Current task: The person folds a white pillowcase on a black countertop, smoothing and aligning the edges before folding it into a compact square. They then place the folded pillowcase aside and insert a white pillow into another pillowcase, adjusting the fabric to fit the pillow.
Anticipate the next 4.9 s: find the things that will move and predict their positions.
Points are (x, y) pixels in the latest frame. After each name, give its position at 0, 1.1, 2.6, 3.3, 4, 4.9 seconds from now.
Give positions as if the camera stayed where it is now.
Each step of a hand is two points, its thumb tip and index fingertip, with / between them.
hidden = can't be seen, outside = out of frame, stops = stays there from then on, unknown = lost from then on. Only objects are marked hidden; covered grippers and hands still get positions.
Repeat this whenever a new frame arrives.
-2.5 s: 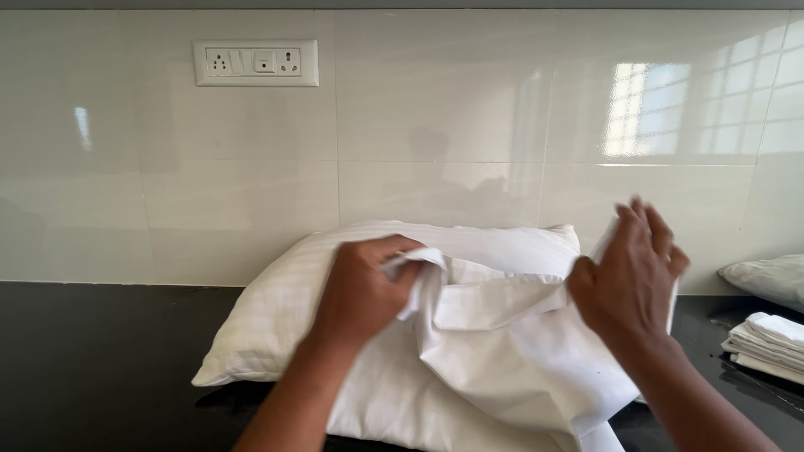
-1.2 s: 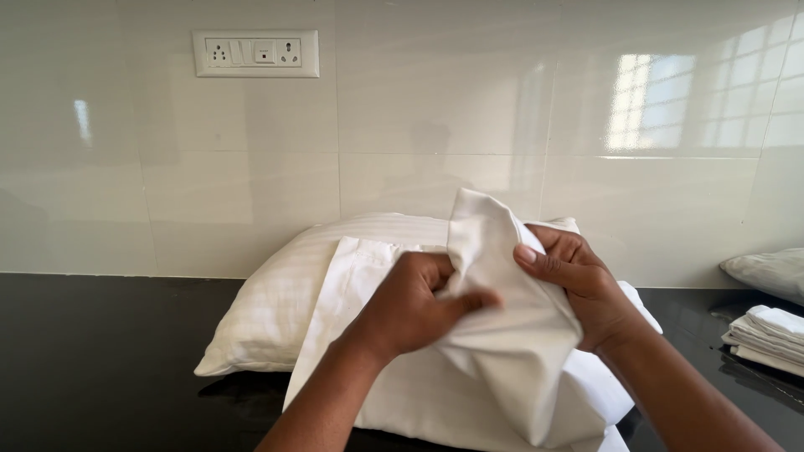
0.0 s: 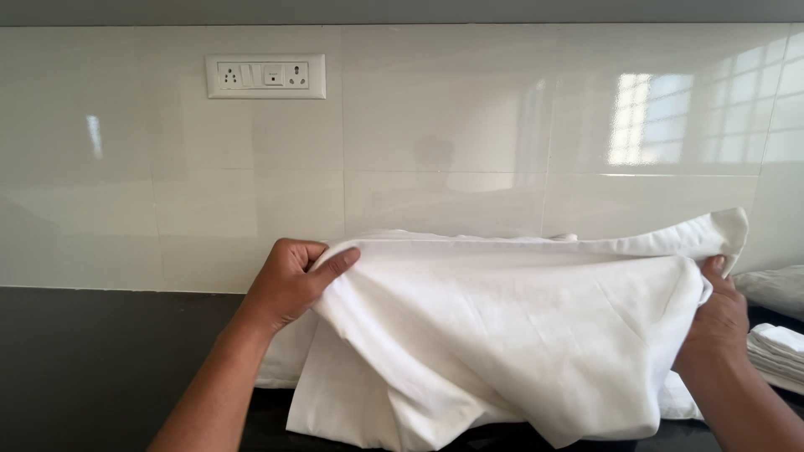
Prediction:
white pillowcase: (515, 333) (476, 225) (449, 307) (451, 316) (435, 320) (431, 326)
left hand: (355, 263)/(343, 282) (176, 84)/(162, 66) (319, 264)/(324, 275) (276, 313)/(250, 344) (240, 281)/(251, 310) (232, 318)/(195, 357)
right hand: (723, 255)/(689, 245) (798, 147)/(783, 161) (470, 287)/(499, 253) stops

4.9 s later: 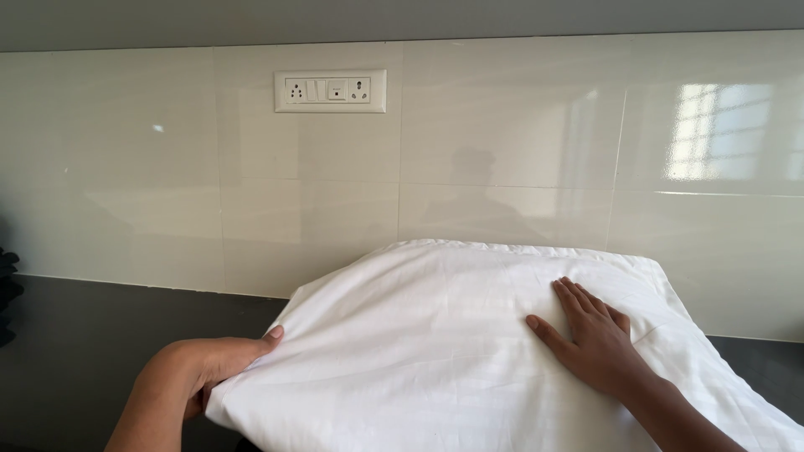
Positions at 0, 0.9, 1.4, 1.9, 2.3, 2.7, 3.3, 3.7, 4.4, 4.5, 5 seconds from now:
white pillowcase: (484, 358) (481, 360) (467, 374) (451, 363) (334, 323) (367, 360) (378, 352) (204, 229) (231, 342) (224, 346) (238, 353)
left hand: (285, 335)/(248, 370) (304, 330)/(304, 320) (368, 325)/(368, 300) (331, 417)/(339, 389) (185, 280)/(196, 286) (283, 376)/(245, 344) (268, 370)/(253, 360) (140, 168)/(145, 154) (314, 358)/(280, 387) (315, 366)/(297, 387) (341, 387)/(313, 360)
right hand: (533, 321)/(560, 282) (531, 322)/(558, 285) (383, 309)/(323, 285) (378, 277)/(367, 268) (312, 200)/(322, 169) (326, 309)/(335, 281) (383, 295)/(363, 274) (327, 171)/(337, 148) (373, 281)/(376, 278) (374, 283)/(378, 271) (382, 413)/(373, 312)

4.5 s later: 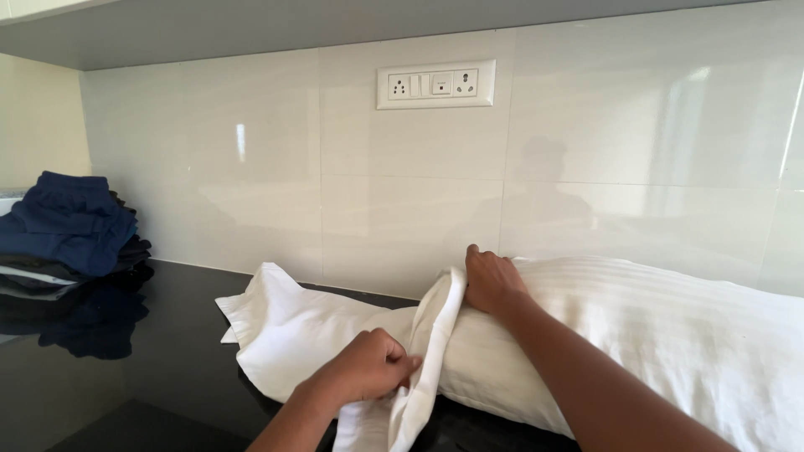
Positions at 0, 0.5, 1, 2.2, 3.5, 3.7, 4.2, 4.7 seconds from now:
white pillowcase: (329, 333) (342, 341) (347, 339) (380, 351) (352, 385) (351, 400) (358, 369) (383, 358)
white striped pillow: (641, 352) (641, 352) (756, 377) (787, 403) outside outside stops
left hand: (417, 365)/(397, 384) (443, 392)/(411, 358) (465, 359)/(410, 346) (470, 399)/(446, 360) (434, 371)/(422, 357) (403, 387)/(375, 357) outside/(426, 399) (327, 378)/(349, 340)
right hand: (475, 284)/(480, 272) (491, 430)/(479, 315) (577, 321)/(567, 283) (588, 355)/(559, 298) (624, 350)/(599, 299) (558, 390)/(512, 329) outside/(470, 442) (513, 355)/(536, 393)

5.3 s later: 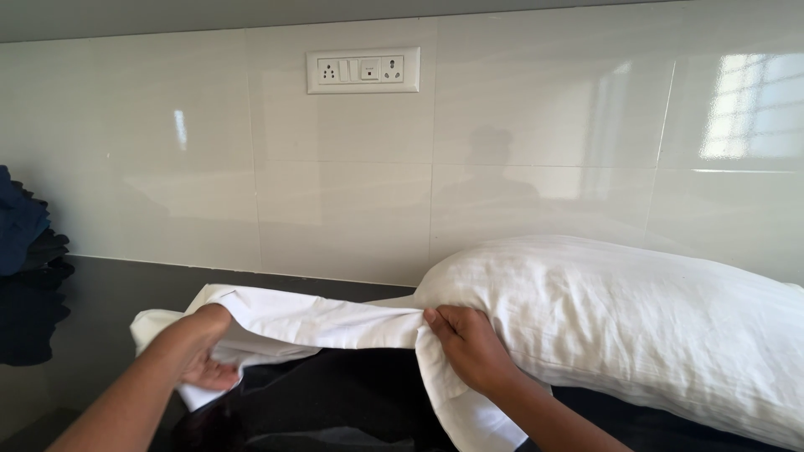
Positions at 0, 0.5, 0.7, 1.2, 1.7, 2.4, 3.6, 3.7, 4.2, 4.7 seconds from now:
white pillowcase: (327, 324) (328, 323) (310, 348) (291, 354) (296, 377) (303, 389) (325, 388) (329, 383) (309, 390) (306, 391)
left hand: (241, 311)/(216, 362) (194, 324)/(192, 317) (131, 313)/(134, 299) (123, 340)/(83, 341) (249, 302)/(235, 320) (167, 352)/(152, 350) (155, 299)/(178, 320) (192, 332)/(159, 311) (162, 332)/(104, 358) (174, 321)/(126, 340)
right hand: (427, 310)/(443, 344) (418, 326)/(430, 353) (411, 338)/(414, 353) (403, 408)/(418, 354) (397, 364)/(458, 383) (417, 365)/(441, 351) (413, 360)/(443, 350) (413, 356)/(442, 347) (422, 346)/(447, 337) (428, 360)/(455, 344)

